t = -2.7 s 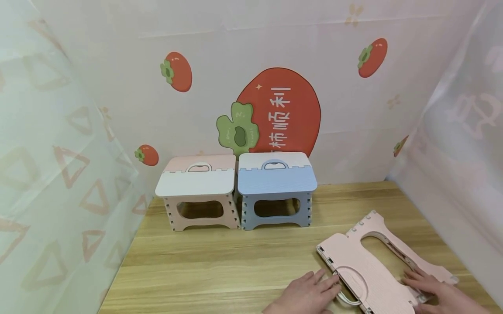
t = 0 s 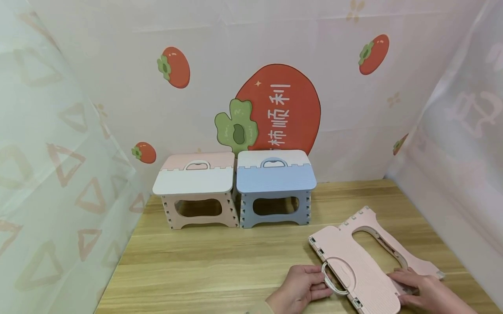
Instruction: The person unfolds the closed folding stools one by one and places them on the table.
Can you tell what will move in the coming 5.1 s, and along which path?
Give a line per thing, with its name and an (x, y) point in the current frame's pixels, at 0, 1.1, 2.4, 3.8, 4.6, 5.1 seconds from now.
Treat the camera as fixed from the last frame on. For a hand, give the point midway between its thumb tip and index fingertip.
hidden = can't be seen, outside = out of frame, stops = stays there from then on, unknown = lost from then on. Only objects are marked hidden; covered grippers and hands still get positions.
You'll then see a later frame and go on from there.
pink and white folding stool: (372, 263) (368, 261) (367, 259) (363, 245) (360, 237) (360, 232)
left hand: (325, 274) (326, 261) (331, 253) (333, 231) (334, 216) (336, 206)
right hand: (389, 292) (392, 285) (393, 283) (389, 274) (380, 267) (377, 267)

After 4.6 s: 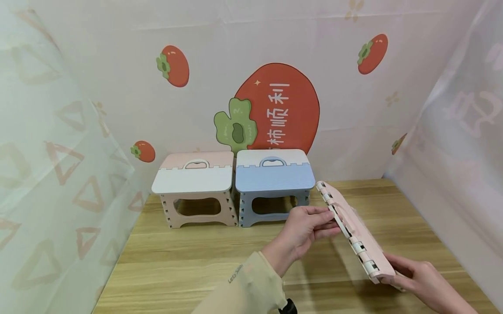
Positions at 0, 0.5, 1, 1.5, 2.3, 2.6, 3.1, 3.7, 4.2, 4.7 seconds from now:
pink and white folding stool: (358, 235) (358, 231) (355, 227) (353, 223) (352, 219) (354, 218) stops
left hand: (333, 215) (335, 205) (337, 200) (341, 194) (348, 191) (354, 193) (360, 200) (346, 223) (347, 241) (350, 245)
right hand: (378, 266) (375, 265) (369, 261) (361, 256) (352, 254) stops

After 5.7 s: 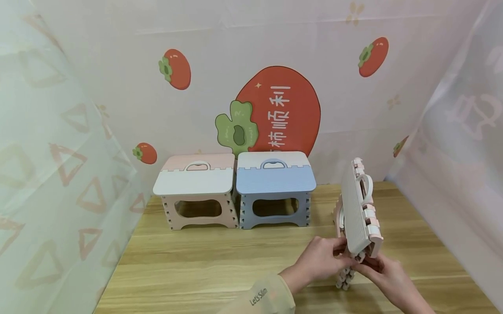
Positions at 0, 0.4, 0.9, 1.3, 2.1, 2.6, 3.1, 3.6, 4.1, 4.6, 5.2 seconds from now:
left hand: (357, 256) (355, 257) (354, 256) (350, 258) (350, 256) (350, 256) (349, 256) (348, 256) stops
right hand: (352, 258) (352, 259) (353, 260) (355, 260) (361, 261) (366, 264) (368, 265) (371, 264) (376, 265) (381, 266) (386, 264)

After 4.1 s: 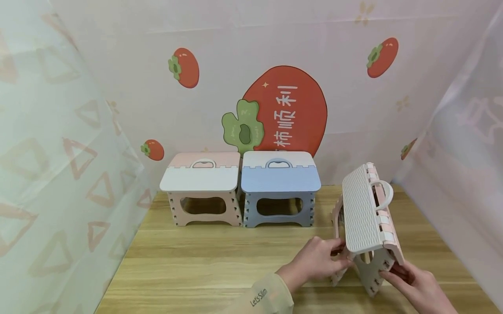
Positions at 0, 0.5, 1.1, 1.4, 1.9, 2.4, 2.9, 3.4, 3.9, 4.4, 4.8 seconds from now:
pink and white folding stool: (369, 224) (370, 225) (371, 225) (371, 225) (372, 226) (374, 227) (375, 228) stops
right hand: (381, 268) (386, 269) (390, 268) (393, 270) (395, 270) (399, 268) (401, 269) (404, 270) stops

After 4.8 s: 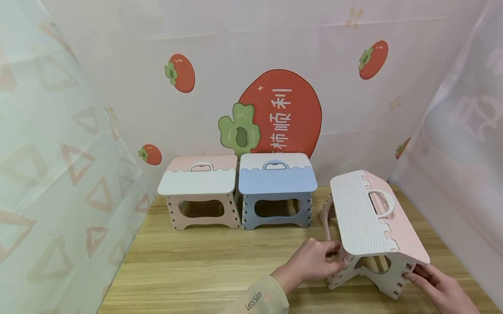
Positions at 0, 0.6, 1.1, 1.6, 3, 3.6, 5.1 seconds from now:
left hand: (345, 260) (345, 259) (345, 258) (334, 233) (360, 227) unknown
right hand: (403, 268) (404, 268) (408, 269) (423, 249) (391, 222) (392, 227) (388, 230)

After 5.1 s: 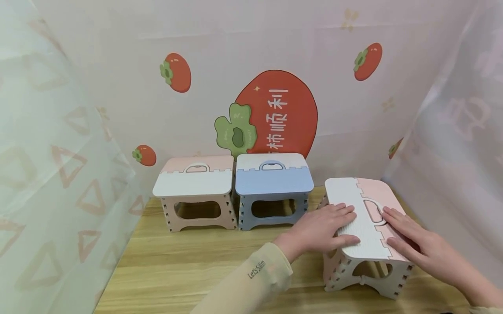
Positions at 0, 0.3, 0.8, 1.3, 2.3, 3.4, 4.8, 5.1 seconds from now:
pink and white folding stool: (369, 231) (368, 231) (369, 231) (374, 234) (378, 238) (377, 233) (373, 221) (372, 217)
left hand: (356, 227) (343, 209) (342, 210) (345, 220) (349, 232) (343, 220) (346, 224) (347, 225)
right hand: (384, 229) (377, 234) (372, 246) (380, 249) (384, 255) (380, 257) (389, 234) (391, 228)

